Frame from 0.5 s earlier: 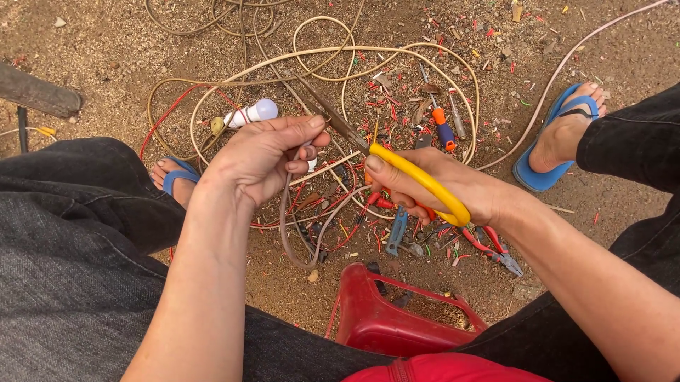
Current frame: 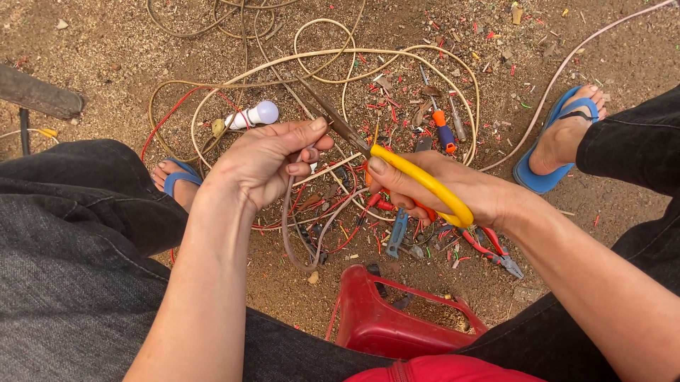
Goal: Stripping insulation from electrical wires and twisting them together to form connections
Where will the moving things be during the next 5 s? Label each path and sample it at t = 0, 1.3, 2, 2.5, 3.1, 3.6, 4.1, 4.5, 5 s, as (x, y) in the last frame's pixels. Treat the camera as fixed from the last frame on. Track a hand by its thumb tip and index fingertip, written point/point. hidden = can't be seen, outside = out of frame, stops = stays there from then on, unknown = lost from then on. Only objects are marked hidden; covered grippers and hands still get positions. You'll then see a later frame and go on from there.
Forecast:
scissors with yellow and orange handles: (393, 161) (394, 162) (443, 128) (450, 212) (450, 253) stops
pale pink electrical cable: (287, 204) (283, 204) (284, 204) (284, 206) (325, 235) (438, 196) (398, 210) (395, 211) (400, 215)
left hand: (315, 122)/(321, 129) (319, 135)/(326, 133) (316, 130)/(322, 120) (312, 122)/(311, 117) (345, 124)/(342, 120) (359, 97)/(367, 83) (353, 102)/(359, 105) (354, 111)/(355, 113) (347, 112)/(353, 116)
right hand: (372, 155)/(384, 197) (376, 167)/(397, 205) (428, 120)/(425, 156) (459, 189)/(464, 218) (349, 139)/(338, 140) (402, 79)/(389, 105) (381, 104)/(378, 126) (376, 111)/(363, 133) (371, 116)/(366, 138)

